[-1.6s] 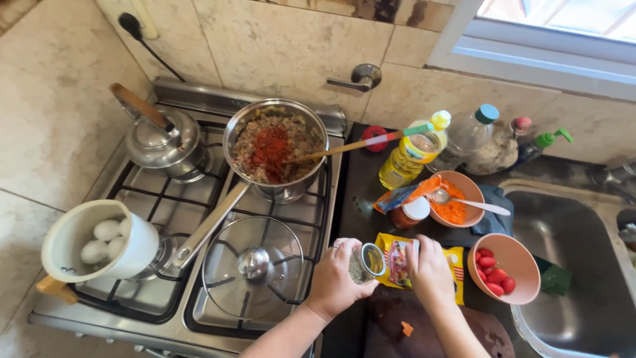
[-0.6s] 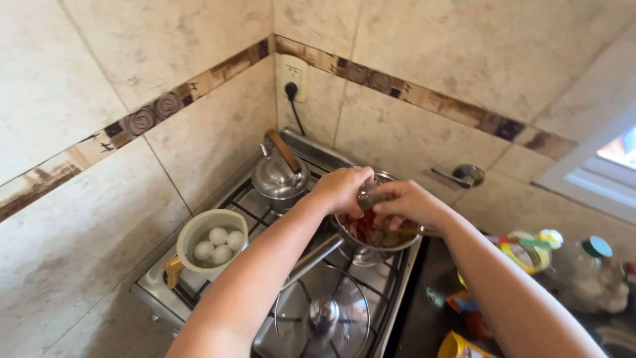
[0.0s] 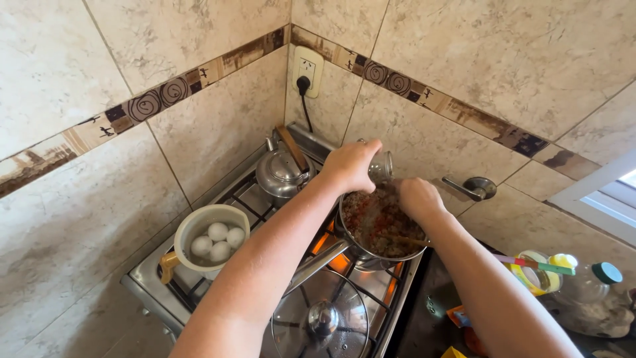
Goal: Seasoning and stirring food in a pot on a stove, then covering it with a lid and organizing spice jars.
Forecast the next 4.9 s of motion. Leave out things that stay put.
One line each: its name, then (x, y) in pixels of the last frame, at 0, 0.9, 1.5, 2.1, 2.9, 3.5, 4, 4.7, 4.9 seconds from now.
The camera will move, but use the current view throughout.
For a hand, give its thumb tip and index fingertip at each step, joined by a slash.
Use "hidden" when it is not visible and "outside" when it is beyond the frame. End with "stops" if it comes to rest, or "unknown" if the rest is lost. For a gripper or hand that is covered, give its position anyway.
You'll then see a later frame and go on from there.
small glass herb jar: (378, 165) (380, 183) (388, 189) (393, 354) outside outside (432, 339) (449, 330) (449, 330)
round teal and white jar lid: hidden hidden hidden outside outside outside (449, 334) (461, 328) (461, 328)
left hand: (368, 187)/(378, 157) (369, 202)/(379, 170) (389, 217)/(387, 177) outside/(417, 334) outside outside outside/(436, 319) (451, 354)/(435, 310) (408, 321)/(403, 297)
right hand: (399, 192)/(398, 193) (395, 201)/(395, 194) (378, 220)/(384, 216) outside outside outside outside outside outside

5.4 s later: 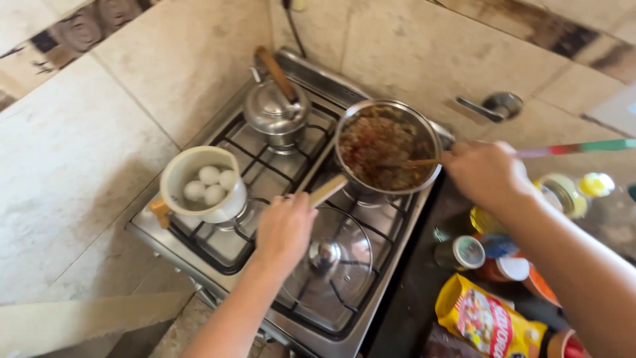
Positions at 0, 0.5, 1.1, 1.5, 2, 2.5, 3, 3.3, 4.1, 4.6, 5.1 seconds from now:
wooden spoon with multicolored handle: (507, 154) (466, 139) (478, 131) (490, 157) (485, 151) (496, 132) (489, 125) (448, 57) (469, 136) (493, 171) (498, 172)
left hand: (315, 208)/(306, 209) (326, 206)/(316, 191) (327, 207)/(317, 191) (328, 207)/(317, 191) (319, 202)/(314, 187) (317, 203)/(311, 184) (319, 205)/(312, 189) stops
right hand: (466, 170)/(452, 166) (432, 150)/(420, 139) (448, 144)/(435, 135) (447, 170)/(445, 164) (447, 155)/(443, 149) (463, 141)/(458, 131) (448, 139)/(434, 130) (422, 116)/(385, 116) (428, 151)/(418, 145) (457, 176)/(443, 171) (461, 181)/(448, 179)

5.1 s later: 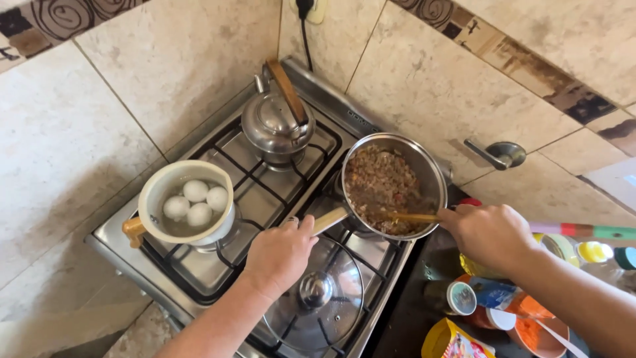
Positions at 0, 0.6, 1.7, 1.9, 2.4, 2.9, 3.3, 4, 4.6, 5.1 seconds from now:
wooden spoon with multicolored handle: (502, 225) (499, 209) (509, 202) (505, 216) (507, 211) (517, 212) (498, 213) (510, 171) (467, 121) (480, 116)
right hand: (462, 227)/(449, 221) (463, 221)/(449, 215) (475, 209)/(471, 213) (463, 224)/(438, 216) (470, 217)/(457, 217) (475, 217)/(471, 219) (460, 221)/(451, 216) (485, 176)/(475, 160) (418, 170)/(402, 166) (447, 133)/(455, 144)

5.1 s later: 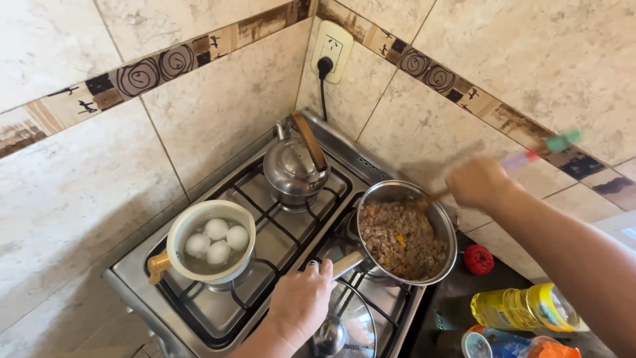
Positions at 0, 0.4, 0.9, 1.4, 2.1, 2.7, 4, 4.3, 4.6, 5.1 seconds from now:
wooden spoon with multicolored handle: (492, 171) (493, 237) (513, 246) (526, 253) (528, 268) (486, 247) (540, 208) (519, 182) (543, 246) (496, 300)
right hand: (462, 184)/(470, 195) (448, 245)/(449, 246) (472, 254)/(479, 267) (479, 252)/(479, 260) (476, 261)/(481, 270) (448, 245)/(449, 247) (493, 221)/(505, 237) (484, 193)/(485, 204) (487, 250)/(489, 251) (424, 271)/(442, 286)

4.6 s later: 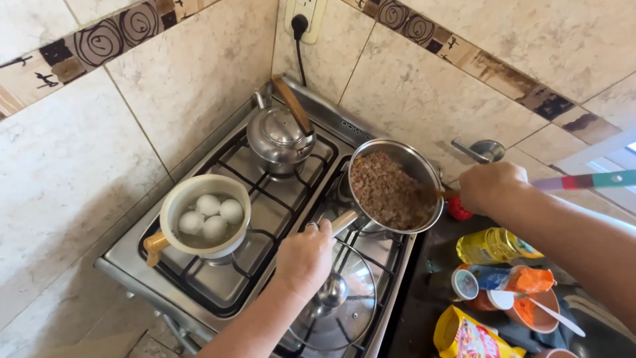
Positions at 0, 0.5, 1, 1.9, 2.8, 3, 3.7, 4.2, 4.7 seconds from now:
wooden spoon with multicolored handle: (527, 185) (487, 238) (511, 210) (460, 234) (476, 203) (518, 207) (506, 134) (458, 180) (506, 179)
steel saucepan of minced meat: (395, 187) (390, 190) (403, 197) (404, 195) (401, 196) (403, 195) (402, 194) (398, 192) (402, 194)
left hand: (340, 241)/(328, 223) (329, 245)/(329, 222) (344, 253)/(332, 229) (333, 245)/(325, 229) (334, 245)/(322, 236) (334, 246)/(326, 230) stops
right hand: (476, 195)/(477, 196) (420, 222)/(436, 233) (467, 224)/(467, 228) (451, 226)/(458, 248) (442, 206)/(438, 207) (493, 213)/(492, 219) (453, 147)/(464, 161) (432, 202)/(455, 213) (496, 184)/(474, 181)

